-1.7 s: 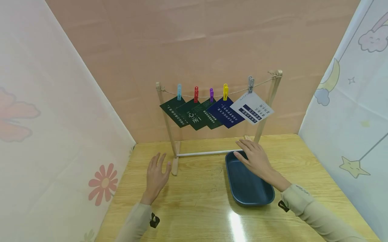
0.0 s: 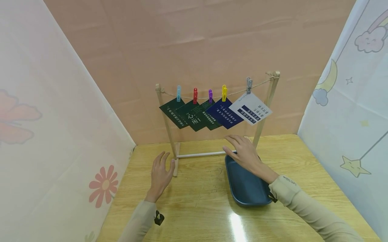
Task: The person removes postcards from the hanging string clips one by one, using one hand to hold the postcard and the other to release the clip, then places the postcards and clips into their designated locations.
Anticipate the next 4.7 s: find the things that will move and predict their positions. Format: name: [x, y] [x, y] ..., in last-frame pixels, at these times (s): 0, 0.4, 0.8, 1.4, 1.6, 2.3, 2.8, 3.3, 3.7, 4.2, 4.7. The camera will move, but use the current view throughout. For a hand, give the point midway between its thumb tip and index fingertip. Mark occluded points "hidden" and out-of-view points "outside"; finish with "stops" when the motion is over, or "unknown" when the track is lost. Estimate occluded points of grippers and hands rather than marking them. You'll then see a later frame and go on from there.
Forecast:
left hand: [173, 159] [175, 156] [176, 156] [178, 154] [178, 152] [178, 149] [179, 148] [180, 145] [178, 142] [178, 138] [178, 135]
right hand: [227, 143] [222, 141] [217, 139] [213, 139] [212, 138] [210, 135] [206, 131] [204, 126] [200, 122] [196, 116] [193, 108]

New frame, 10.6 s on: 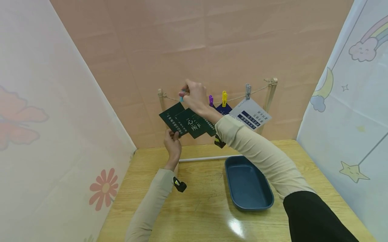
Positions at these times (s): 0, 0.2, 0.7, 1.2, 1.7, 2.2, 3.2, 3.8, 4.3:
dark green postcard with white text: [176, 120] [176, 120] [176, 121] [176, 122] [176, 123] [177, 124] [176, 127] [177, 129] [178, 130]
light blue clothespin: [182, 96] [182, 96] [182, 96] [185, 94] [187, 94] [188, 98] [192, 108] [194, 113] [195, 117]
left hand: [179, 131] [178, 131] [178, 132] [177, 133] [178, 134] [178, 135] [177, 138] [177, 140] [178, 141]
right hand: [185, 92] [185, 92] [185, 92] [187, 93] [189, 93] [187, 97] [192, 110] [196, 114] [198, 117]

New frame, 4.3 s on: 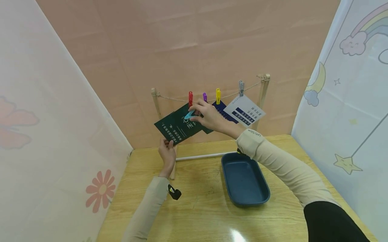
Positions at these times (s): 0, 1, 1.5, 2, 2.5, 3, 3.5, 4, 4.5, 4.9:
dark green postcard with white text: [173, 129] [174, 133] [176, 134] [177, 136] [177, 138] [177, 139] [177, 142] [179, 144] [182, 147] [184, 149]
light blue clothespin: [189, 116] [192, 119] [192, 120] [193, 124] [194, 125] [195, 127] [197, 129] [198, 131] [201, 133] [203, 135]
left hand: [173, 140] [175, 144] [176, 145] [177, 147] [177, 149] [176, 151] [176, 153] [178, 155] [181, 158] [182, 160]
right hand: [192, 115] [196, 121] [197, 123] [197, 125] [199, 127] [200, 129] [201, 131] [203, 133] [205, 135] [207, 137]

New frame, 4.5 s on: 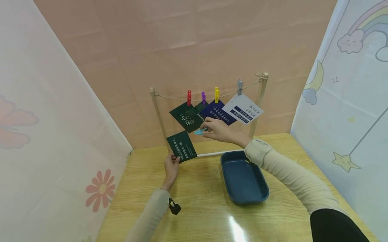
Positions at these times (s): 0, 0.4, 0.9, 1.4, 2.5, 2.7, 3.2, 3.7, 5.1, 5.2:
dark green postcard with white text: [181, 147] [183, 148] [185, 151] [187, 154] [195, 167] [196, 169] [197, 171] [198, 174] [198, 179] [198, 179]
light blue clothespin: [200, 132] [202, 134] [204, 136] [205, 138] [211, 145] [212, 147] [214, 150] [216, 153] [227, 159] [228, 159]
left hand: [180, 158] [182, 159] [183, 162] [185, 165] [191, 179] [192, 181] [192, 183] [193, 185] [193, 189] [194, 189]
right hand: [204, 134] [205, 136] [207, 138] [209, 139] [215, 147] [216, 148] [218, 152] [220, 155] [232, 162] [233, 162]

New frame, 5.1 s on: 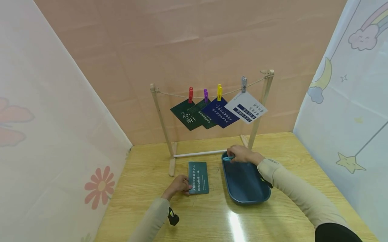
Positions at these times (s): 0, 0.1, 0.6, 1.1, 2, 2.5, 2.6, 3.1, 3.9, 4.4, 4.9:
light blue clothespin: [229, 159] [229, 159] [232, 160] [234, 160] [235, 162] stops
right hand: [234, 161] [234, 162] [236, 163] [239, 163] [241, 165] [243, 166] [243, 166] [242, 166] [240, 164] stops

